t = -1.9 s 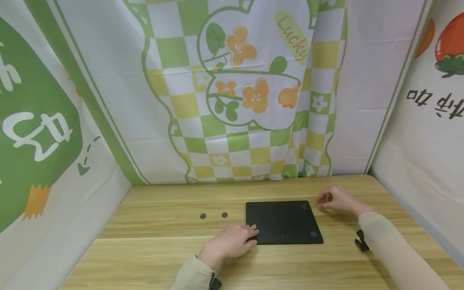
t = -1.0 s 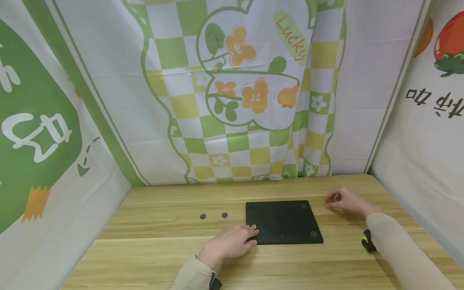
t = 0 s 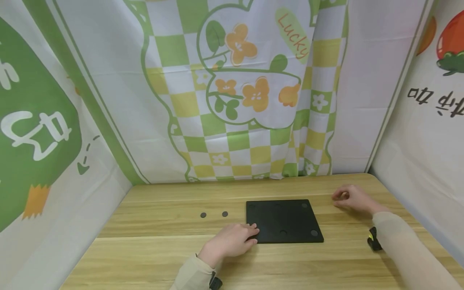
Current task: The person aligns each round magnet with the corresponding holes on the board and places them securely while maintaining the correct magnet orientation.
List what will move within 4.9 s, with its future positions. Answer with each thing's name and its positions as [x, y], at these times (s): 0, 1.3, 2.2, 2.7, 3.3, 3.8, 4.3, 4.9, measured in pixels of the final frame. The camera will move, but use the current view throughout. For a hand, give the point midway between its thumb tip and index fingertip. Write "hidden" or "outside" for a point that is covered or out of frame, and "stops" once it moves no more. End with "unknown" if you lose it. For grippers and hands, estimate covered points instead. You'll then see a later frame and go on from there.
right hand: [324, 199] [331, 201] stops

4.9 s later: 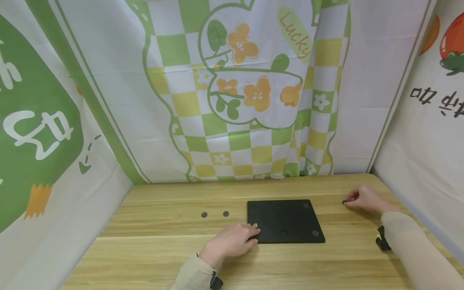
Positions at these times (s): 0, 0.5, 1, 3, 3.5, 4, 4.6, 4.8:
round dark gray magnet: [344, 202] [344, 202] [342, 201] [316, 198] [308, 198] [305, 199] [299, 199] [298, 199]
right hand: [336, 202] [336, 201] [334, 200] [308, 197] [301, 197] [297, 198] [292, 199] [290, 199]

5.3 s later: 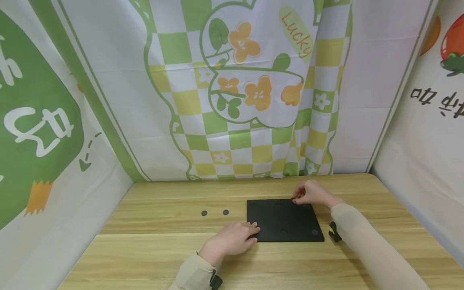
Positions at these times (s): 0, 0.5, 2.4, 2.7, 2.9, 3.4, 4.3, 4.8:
round dark gray magnet: [294, 199] [291, 200] [281, 204] stops
right hand: [286, 199] [283, 199] [273, 202] stops

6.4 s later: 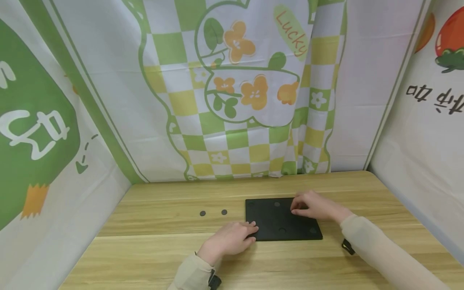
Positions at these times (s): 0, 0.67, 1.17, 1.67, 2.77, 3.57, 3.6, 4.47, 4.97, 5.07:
right hand: [284, 211] [289, 219] [292, 224] [294, 226] [294, 231] stops

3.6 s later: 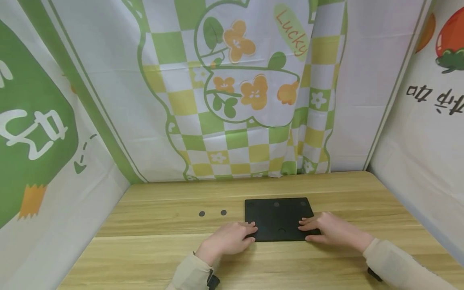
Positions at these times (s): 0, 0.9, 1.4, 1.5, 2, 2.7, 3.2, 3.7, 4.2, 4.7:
left hand: [250, 232] [245, 226] [237, 223] [235, 222] [230, 222] [223, 223] [220, 225] [218, 227] [217, 229] [217, 231]

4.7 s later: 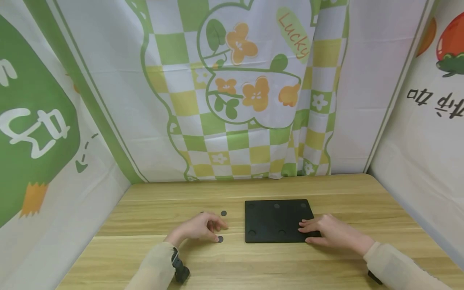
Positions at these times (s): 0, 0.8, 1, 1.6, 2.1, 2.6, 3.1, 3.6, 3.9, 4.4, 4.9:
round dark gray magnet: [220, 239] [220, 239] [220, 239] [222, 238] [222, 236] [222, 237] [222, 237] [224, 237] [225, 235] [230, 234] [238, 231]
left hand: [217, 232] [217, 234] [217, 234] [216, 235] [216, 235] [216, 235] [216, 235] [218, 235] [220, 234] [225, 233] [231, 231]

